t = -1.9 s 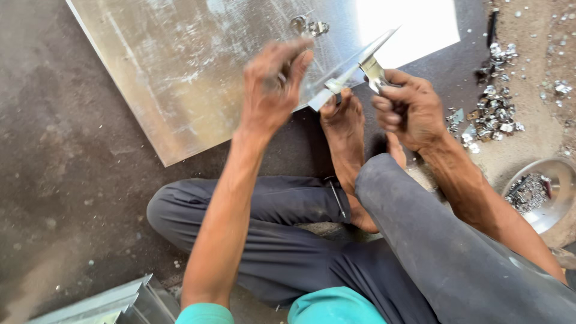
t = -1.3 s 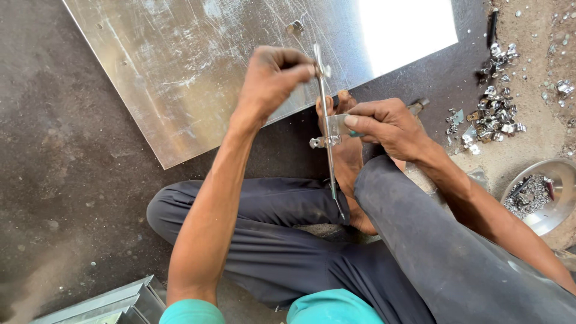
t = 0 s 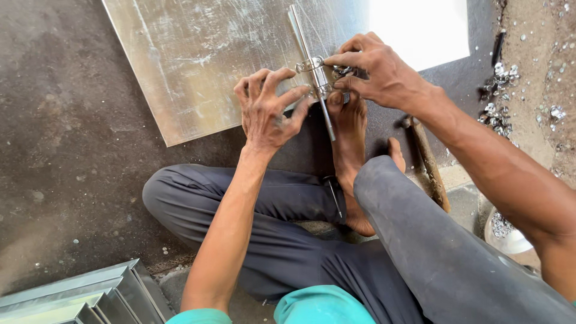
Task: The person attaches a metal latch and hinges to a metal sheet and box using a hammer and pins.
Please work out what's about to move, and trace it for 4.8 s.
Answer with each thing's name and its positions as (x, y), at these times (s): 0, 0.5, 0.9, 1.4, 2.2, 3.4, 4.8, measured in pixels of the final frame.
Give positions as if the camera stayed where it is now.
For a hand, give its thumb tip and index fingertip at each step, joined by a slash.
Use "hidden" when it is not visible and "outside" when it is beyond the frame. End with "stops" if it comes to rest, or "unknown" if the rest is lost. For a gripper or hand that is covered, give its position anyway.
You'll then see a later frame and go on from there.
small metal saddle bracket: (320, 92) (315, 88) (309, 84) stops
small metal saddle bracket: (310, 65) (309, 60) (312, 62) (309, 18) (306, 7) hidden (299, 7)
black marker pen: (498, 49) (498, 49) (498, 49) (498, 49) outside (319, 78) outside
left hand: (310, 106)/(306, 92) (306, 96)/(306, 86) (303, 46)/(296, 34) (301, 18)/outside (307, 72)/outside (307, 62)/(286, 19) (309, 65)/outside
right hand: (338, 87)/(325, 64) (336, 84)/(325, 63) (340, 85)/(324, 66) (345, 82)/(324, 65) (511, 10)/outside (316, 82)/(317, 72) (314, 1)/outside

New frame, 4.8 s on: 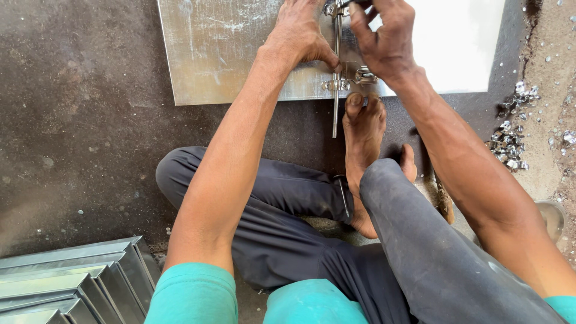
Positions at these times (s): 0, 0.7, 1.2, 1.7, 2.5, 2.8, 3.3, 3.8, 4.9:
galvanized sheet metal lid: (328, 47) (328, 47) (328, 47) (328, 47) (328, 47) (328, 47) (328, 47) (328, 47) (346, 51)
latch rod with hasp: (338, 70) (337, 70) (336, 76) (331, 72) (330, 73) (330, 73) (333, 67) (286, 127) (295, 126)
small metal saddle bracket: (336, 85) (336, 85) (336, 85) hidden hidden hidden hidden (314, 128) (308, 104)
small metal saddle bracket: (337, 9) (336, 11) (337, 17) (256, 114) stops
small metal latch staple: hidden hidden hidden (373, 78) (371, 73) (369, 74) (370, 75) (408, 108) (411, 96)
black marker pen: (353, 4) (406, 17) (395, 83) (420, 80) (388, 85) (384, 72) (407, 122) (400, 125) (387, 107)
left hand: (337, 69)/outside (335, 71)/outside (338, 77)/outside (350, 78)/(345, 61) (366, 89)/(366, 69) (361, 88)/(364, 70) (345, 50)/(342, 6) (293, 145)/(315, 122) (267, 80)/(274, 82)
right hand: (356, 5)/(354, 0) (394, 22)/(389, 27) (395, 74)/(381, 80) (414, 79)/(409, 75) (380, 90)/(382, 80) (381, 75)/(384, 65) (401, 127)/(412, 119) (410, 115)/(414, 112) (470, 72)/(461, 81)

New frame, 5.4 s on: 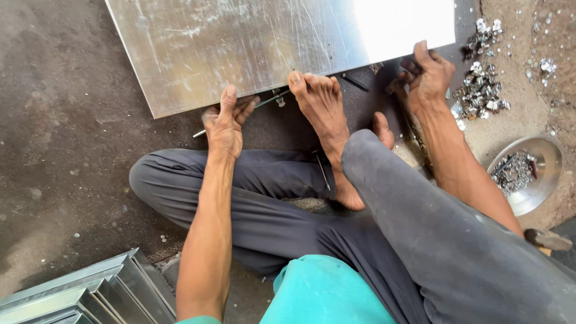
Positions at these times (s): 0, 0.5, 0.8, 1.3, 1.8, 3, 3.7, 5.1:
wooden-handled hammer: (412, 126) (412, 126) (407, 138) (414, 155) (389, 123) (456, 89) (419, 68) (510, 50)
steel nail punch: (322, 171) (316, 165) (313, 162) (309, 157) (288, 63) (299, 61) (321, 50) (347, 25)
left hand: (233, 90)/(242, 90) (320, 164)/(303, 163) (322, 161)/(319, 170) (324, 157)/(325, 156) (292, 61)/(293, 52) (296, 67)/(297, 58) (312, 63)/(313, 50) (328, 44)/(330, 20)
right hand: (421, 41)/(417, 56) (420, 95)/(426, 84) (412, 158)/(429, 147) (421, 169)/(422, 161) (416, 161)/(419, 135) (424, 132)/(417, 124) (416, 137)/(411, 121) (463, 119)/(454, 117)

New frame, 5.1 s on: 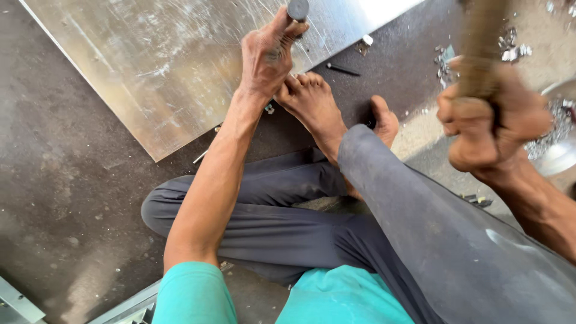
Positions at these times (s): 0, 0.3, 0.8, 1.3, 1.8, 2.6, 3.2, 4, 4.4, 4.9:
wooden-handled hammer: (481, 45) (425, 60) (400, 51) (376, 45) outside (314, 52) (292, 50) (286, 31) (300, 25) outside
steel nail punch: (297, 13) (293, 12) (305, 22) (315, 22) (186, 51) (82, 108) (201, 10) outside outside outside
left hand: (298, 26)/outside (300, 20)/(299, 0) (309, 32)/(305, 22) (312, 35)/(310, 20) (218, 62)/(197, 43) (110, 105)/(112, 92) (201, 4)/outside (230, 8)/outside (211, 1)/outside (244, 4)/outside
right hand: (465, 92)/(455, 88) (429, 97)/(422, 83) (419, 103)/(418, 79) (411, 100)/(410, 78) (446, 19)/(448, 29) (346, 89)/(347, 67) (327, 85)/(328, 56) (328, 70)/(326, 52) (342, 69)/(340, 66) (371, 62)/(364, 44)

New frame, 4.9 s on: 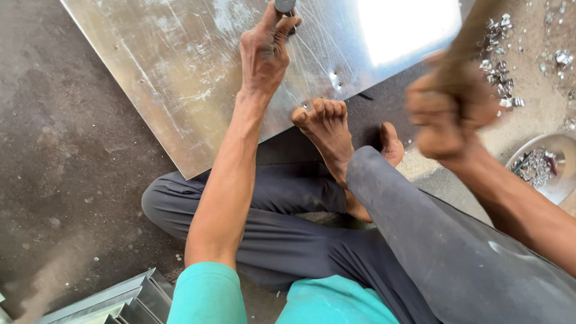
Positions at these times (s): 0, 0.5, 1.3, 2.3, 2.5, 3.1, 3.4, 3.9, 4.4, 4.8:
galvanized sheet metal lid: (243, 65) (243, 65) (272, 70) (212, 65) stops
latch rod with hasp: hidden hidden hidden (268, 142) (266, 140) (259, 125) (251, 141) stops
small metal saddle bracket: hidden hidden hidden (254, 151) (251, 151) (231, 145) (232, 148) (327, 103) (330, 111) (331, 115)
wooden-handled hammer: (468, 40) (385, 90) (423, 141) stops
steel nail punch: (287, 11) (247, 13) (311, 179) stops
left hand: (290, 19)/outside (267, 18)/(271, 13) (242, 142)/(236, 128) (253, 160)/(252, 140) (251, 155)/(249, 142) (231, 150)/(230, 125) (234, 159)/(230, 151) (329, 120)/(329, 106) (333, 131)/(329, 115) (329, 136)/(324, 122)
right hand: (408, 89)/(400, 72) (402, 134)/(403, 117) (414, 62)/(403, 61) (456, 87)/(459, 87) (483, 81)/(482, 80) (469, 87)/(470, 88) (438, 81)/(443, 80) (345, 119)/(340, 110) (342, 125)/(341, 116) (361, 117)/(360, 105)

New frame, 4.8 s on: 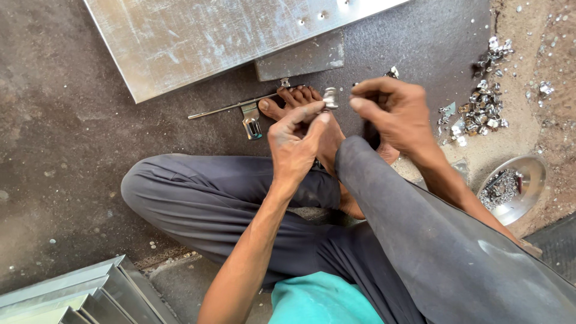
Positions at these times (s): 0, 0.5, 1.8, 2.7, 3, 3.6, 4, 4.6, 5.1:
galvanized sheet metal lid: (220, 31) (220, 31) (220, 31) outside outside outside outside outside (243, 12)
small metal saddle bracket: (330, 98) (310, 106) (306, 9) (313, 34) hidden hidden hidden hidden hidden
rectangular steel anvil block: (301, 58) (301, 58) (301, 58) (301, 58) (301, 58) (307, 66) (310, 70) (302, 61) hidden
left hand: (327, 119)/(323, 104) (309, 122)/(305, 109) (291, 8)/(285, 2) (155, 71)/(164, 60) (417, 88)/(437, 92) (263, 65)/(278, 62) (263, 17)/(271, 15) (267, 52)/(272, 58) (283, 87)/(283, 86)
right hand: (359, 104)/(358, 92) (354, 91)/(358, 78) (317, 4)/outside (306, 40)/(315, 26) outside (334, 45)/(309, 53) (306, 89)/(319, 49) (375, 22)/(363, 19) (368, 46)/(373, 50)

